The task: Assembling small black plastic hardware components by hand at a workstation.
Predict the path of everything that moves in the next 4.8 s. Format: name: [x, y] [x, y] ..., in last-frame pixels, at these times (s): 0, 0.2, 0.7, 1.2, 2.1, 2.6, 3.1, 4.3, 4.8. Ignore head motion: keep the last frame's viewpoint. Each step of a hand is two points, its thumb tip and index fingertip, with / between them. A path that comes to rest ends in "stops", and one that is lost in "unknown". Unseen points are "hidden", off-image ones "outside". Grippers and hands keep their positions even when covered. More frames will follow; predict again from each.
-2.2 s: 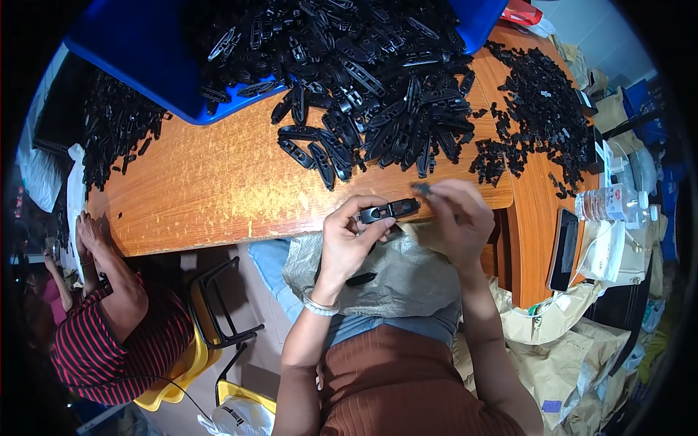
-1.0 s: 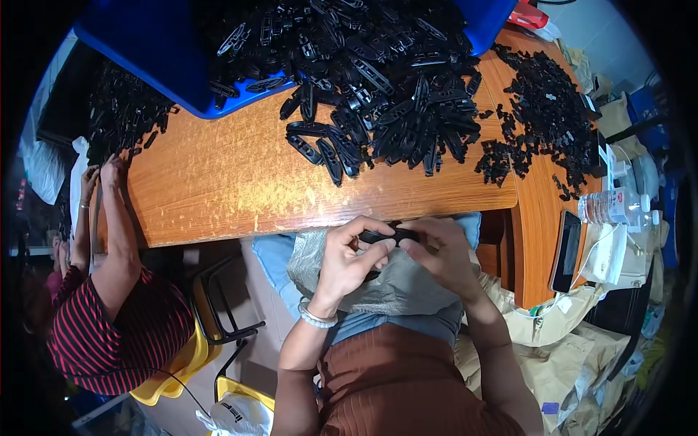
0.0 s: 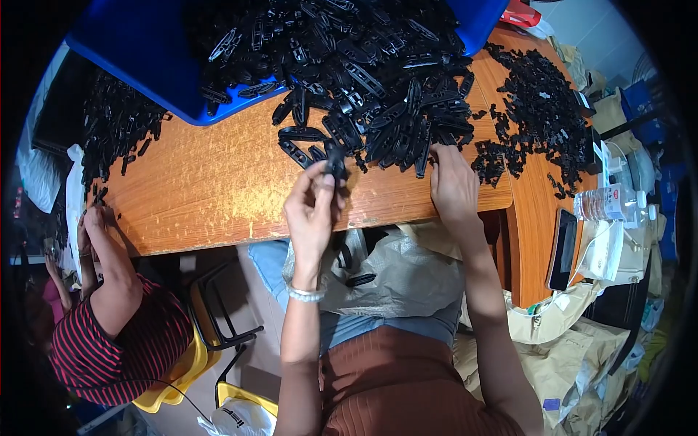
black oblong plastic housing: [335, 163] [361, 189] [379, 219] [380, 226] hidden hidden hidden hidden hidden
black oblong plastic housing: [321, 168] [321, 168] [321, 168] [321, 168] [318, 170] [340, 209] [350, 225] hidden hidden
black oblong plastic housing: hidden [335, 161] [335, 161] [335, 161] [335, 161] [335, 161] [335, 161] [326, 170] [340, 185]
left hand: [330, 175]/[334, 165] [346, 195]/[349, 183] [382, 229]/[379, 207] [382, 234]/[380, 218] [321, 184]/[313, 179] [344, 221]/[338, 200] [360, 232]/[356, 212] [330, 175]/[312, 174] [356, 197]/[328, 186]
right hand: [438, 161]/[436, 152] [439, 161]/[439, 150] [412, 219]/[407, 207] [399, 232]/[395, 220] [357, 156]/[363, 149] [387, 199]/[378, 189] [381, 218]/[377, 201] [462, 151]/[468, 156] [473, 152]/[475, 149]

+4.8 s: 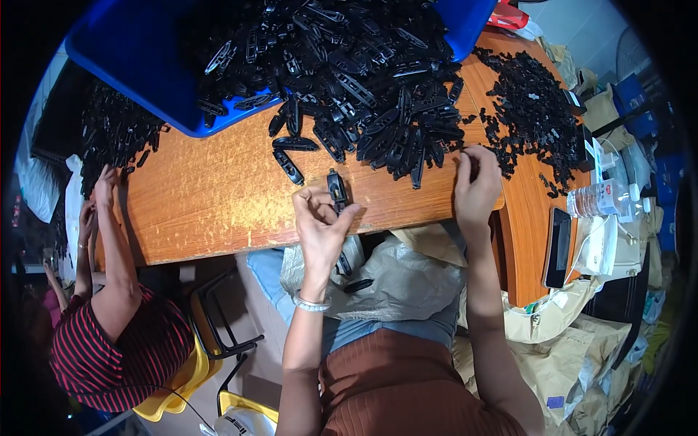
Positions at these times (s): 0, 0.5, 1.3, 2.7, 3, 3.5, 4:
black oblong plastic housing: [337, 192] [366, 217] [376, 232] hidden hidden hidden hidden
black oblong plastic housing: [288, 167] [288, 167] [288, 167] [311, 183] [362, 200] [366, 225] [370, 229]
left hand: [353, 203]/[325, 193] [374, 219]/[353, 186] [385, 240]/[382, 221] [313, 192]/[307, 189] [360, 211]/[355, 195] [378, 233]/[377, 212] [378, 233]/[378, 219]
right hand: [465, 157]/[466, 153] [401, 218]/[395, 212] [405, 226]/[403, 219] [467, 150]/[471, 146] [445, 172]/[447, 159] [396, 221]/[391, 211] [398, 225]/[393, 213]

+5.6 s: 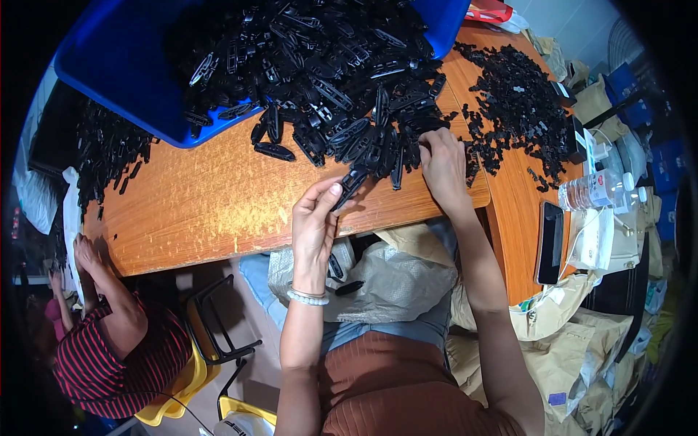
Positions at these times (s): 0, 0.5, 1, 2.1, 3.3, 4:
black oblong plastic housing: [348, 187] [363, 204] [379, 223] [376, 230] hidden hidden
left hand: [332, 185]/[340, 177] [366, 215]/[361, 194] [386, 232]/[383, 212] [385, 241]/[380, 224] [379, 147]/[363, 149] [382, 202]/[385, 189]
right hand: [424, 143]/[427, 139] [431, 149]/[429, 139] [409, 222]/[403, 210] [407, 234]/[405, 219] [459, 116]/[456, 115] [423, 184]/[419, 175]

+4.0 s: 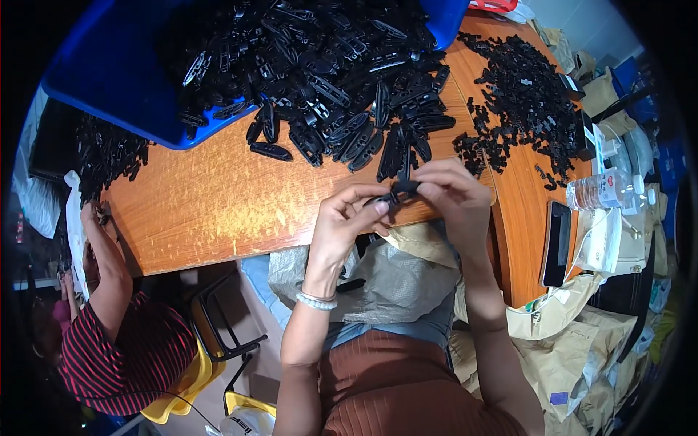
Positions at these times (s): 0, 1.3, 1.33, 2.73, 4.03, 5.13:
black oblong plastic housing: hidden [398, 150] [397, 149] [385, 199] hidden hidden
black oblong plastic housing: hidden hidden hidden [403, 164] [386, 194] [368, 263]
left hand: [382, 204]/[386, 191] [404, 167]/[389, 140] [404, 163]/[389, 136] [384, 206]/[381, 191] [394, 202]/[382, 185] [374, 196]/[374, 191]
right hand: [425, 186]/[421, 177] [424, 159]/[420, 149] [419, 151]/[416, 138] [403, 207]/[399, 188] [407, 181]/[401, 174] [407, 204]/[403, 198]

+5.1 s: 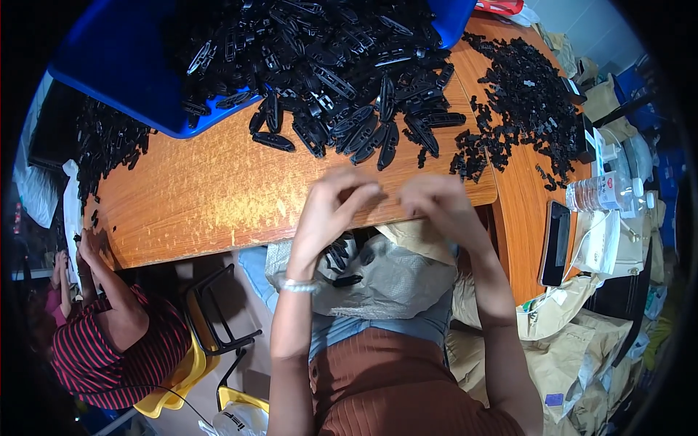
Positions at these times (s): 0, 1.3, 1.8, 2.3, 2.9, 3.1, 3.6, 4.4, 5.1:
black oblong plastic housing: [387, 146] [380, 208] [380, 209] [373, 212] [374, 212] [378, 217] hidden hidden hidden
black oblong plastic housing: hidden [364, 146] [364, 146] [364, 146] [364, 146] [364, 146] [367, 147] [394, 197] [387, 215]
small black plastic insert: hidden [398, 187] [395, 202] [389, 209] [393, 205] hidden hidden hidden hidden
small black plastic insert: [422, 158] [422, 158] [422, 158] [422, 158] [422, 158] [422, 158] [421, 157] [405, 188] [400, 211]
left hand: [374, 189]/[375, 184] [391, 207]/[381, 171] [394, 220]/[392, 198] [385, 221]/[386, 201] [385, 220]/[385, 202] [381, 225]/[381, 208] [370, 159]/[365, 152] [377, 202]/[381, 183] [393, 222]/[390, 204]
right hand: [408, 198]/[403, 191] [413, 188]/[409, 180] [407, 207]/[402, 197] [403, 210]/[403, 201] [403, 212]/[406, 199] [396, 226]/[393, 209] [425, 164]/[426, 158] [416, 193]/[408, 184] [413, 215]/[411, 204]

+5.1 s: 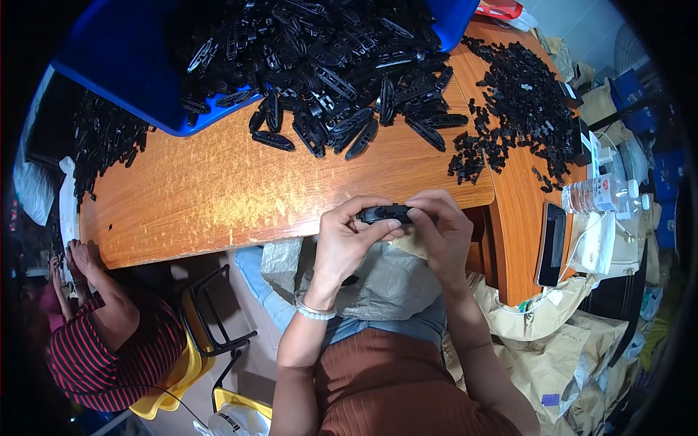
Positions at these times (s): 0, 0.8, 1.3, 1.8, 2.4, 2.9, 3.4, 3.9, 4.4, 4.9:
black oblong plastic housing: [386, 215] [372, 271] hidden hidden hidden hidden hidden hidden hidden hidden
black oblong plastic housing: [425, 133] [425, 133] [405, 133] [388, 195] [390, 217] [378, 273] hidden hidden hidden hidden
black oblong plastic housing: [362, 140] [362, 140] [362, 140] [362, 140] [362, 140] [360, 138] [368, 165] [381, 201] [382, 205] [362, 266]
small black plastic insert: hidden hidden [463, 142] [406, 193] hidden hidden hidden hidden hidden hidden
small black plastic insert: hidden hidden hidden hidden hidden hidden [442, 155] [394, 193] hidden hidden
left hand: [392, 222]/[390, 204] [391, 184]/[394, 174] [413, 148]/[400, 142] [409, 205]/[398, 186] [393, 223]/[395, 211] [363, 162]/[357, 154] [368, 172]/[359, 164] [382, 209]/[384, 190] [385, 212]/[387, 200] [354, 131]/[352, 117]
right hand: [413, 215]/[410, 204] [433, 217]/[427, 208] [466, 144]/[467, 139] [420, 199]/[416, 189] [408, 227]/[404, 205] [448, 190]/[448, 187] [448, 157]/[452, 155] [410, 194]/[405, 187] [399, 216]/[396, 198] [444, 165]/[446, 161]

